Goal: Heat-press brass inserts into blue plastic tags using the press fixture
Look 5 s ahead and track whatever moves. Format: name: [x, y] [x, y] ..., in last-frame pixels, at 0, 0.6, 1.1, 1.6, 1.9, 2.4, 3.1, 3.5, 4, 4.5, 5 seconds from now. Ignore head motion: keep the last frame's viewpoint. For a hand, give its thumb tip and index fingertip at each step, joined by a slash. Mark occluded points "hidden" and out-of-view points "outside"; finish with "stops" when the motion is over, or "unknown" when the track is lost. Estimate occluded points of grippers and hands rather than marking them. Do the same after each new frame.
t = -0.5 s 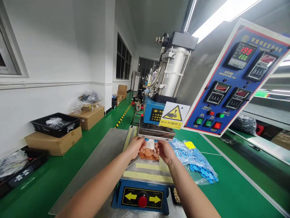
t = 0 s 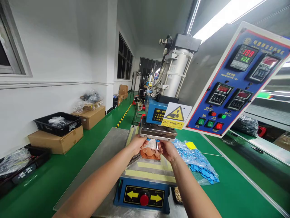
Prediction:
blue plastic tag: [148, 139] [149, 141] [167, 172] hidden hidden hidden hidden hidden hidden hidden hidden
blue plastic tag: [158, 141] [157, 142] [173, 170] hidden hidden hidden hidden hidden hidden hidden hidden
blue plastic tag: hidden hidden hidden hidden hidden hidden [197, 178] [206, 194] [210, 200] [217, 206] [150, 168]
blue plastic tag: hidden hidden hidden hidden hidden hidden [219, 201] [217, 201] [219, 202] [196, 187] [171, 170]
left hand: [150, 136]/[148, 140] [150, 140]/[148, 143] [169, 172]/[164, 178] outside [215, 190]/[218, 194] [197, 175]/[197, 172] [201, 182]/[200, 178] [211, 197]/[209, 193] [211, 199]/[212, 200] [218, 209]/[217, 207] [148, 171]/[150, 174]
right hand: [158, 140]/[159, 143] [158, 140]/[157, 144] [173, 166]/[177, 177] outside [246, 213]/[236, 207] [212, 184]/[210, 184] [225, 198]/[219, 193] [222, 202]/[220, 202] [221, 202]/[218, 202] [226, 199]/[223, 199] [174, 171]/[172, 172]

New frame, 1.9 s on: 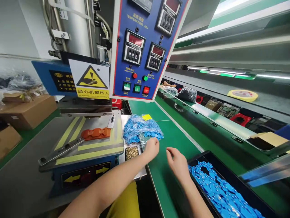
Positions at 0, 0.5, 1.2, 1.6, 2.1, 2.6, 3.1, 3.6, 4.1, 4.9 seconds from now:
blue plastic tag: hidden hidden [148, 140] [153, 148] [155, 151] [156, 153] [89, 146] [92, 130] stops
blue plastic tag: hidden hidden [159, 149] [159, 150] [160, 150] [141, 146] [116, 141] hidden hidden [99, 130]
left hand: [156, 143]/[158, 145] [148, 137]/[148, 136] [149, 141]/[150, 139] [154, 149]/[154, 147] [154, 150]/[155, 151] [155, 154]/[155, 154] [79, 149]/[83, 151] [88, 130]/[89, 130] [87, 131]/[92, 133] [85, 132]/[94, 129]
right hand: [168, 150]/[165, 149] [157, 140]/[157, 140] [162, 146]/[160, 144] [161, 149]/[160, 149] [160, 149]/[159, 150] [163, 146]/[161, 147] [117, 140]/[116, 142] [100, 126]/[100, 128] [99, 129]/[98, 129] [99, 133]/[96, 126]

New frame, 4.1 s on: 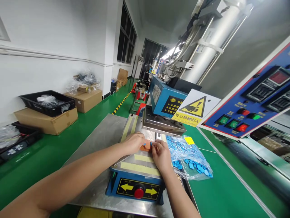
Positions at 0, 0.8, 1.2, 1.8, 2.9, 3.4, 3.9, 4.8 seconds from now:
left hand: [143, 143]/[146, 146] [142, 144]/[148, 143] [139, 148]/[145, 144] [143, 150]/[148, 142] [177, 184]/[180, 186] [178, 185]/[180, 187] [180, 184]/[182, 186] [163, 191]/[163, 192]
right hand: [154, 146]/[151, 144] [154, 150]/[151, 141] [156, 150]/[151, 143] [168, 161]/[164, 145] [182, 187]/[179, 186] [181, 187]/[177, 186] [185, 187]/[182, 187] [179, 174]/[176, 173]

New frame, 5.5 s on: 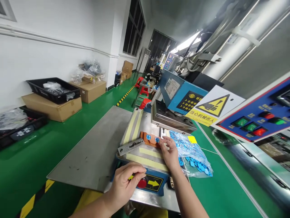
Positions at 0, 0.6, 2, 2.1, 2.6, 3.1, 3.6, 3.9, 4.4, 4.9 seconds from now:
left hand: [142, 173]/[146, 172] [135, 163]/[141, 162] [148, 133]/[153, 135] [148, 133]/[153, 133] [182, 198]/[186, 199] [177, 180]/[180, 180] [180, 182]/[183, 184] [189, 195]/[193, 200] [189, 198]/[188, 199] [160, 180]/[164, 182]
right hand: [160, 142]/[159, 142] [161, 141]/[157, 139] [164, 145]/[158, 140] [165, 145]/[160, 140] [188, 186]/[184, 183] [181, 182]/[178, 182] [193, 182]/[188, 181] [198, 182]/[191, 179] [198, 183]/[192, 180] [168, 143]/[165, 144]

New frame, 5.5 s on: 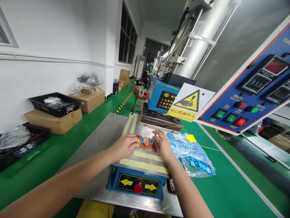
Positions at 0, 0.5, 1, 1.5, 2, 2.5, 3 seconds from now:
left hand: [138, 143]/[141, 146] [144, 139]/[145, 142] [144, 138]/[144, 143] [141, 141]/[143, 144] [138, 144]/[145, 142] [142, 140]/[146, 141] [106, 172]/[108, 165]
right hand: [155, 139]/[150, 140] [158, 140]/[153, 138] [158, 141]/[153, 138] [158, 141]/[154, 138] [158, 141]/[154, 139] [161, 140]/[158, 138] [171, 189]/[171, 185]

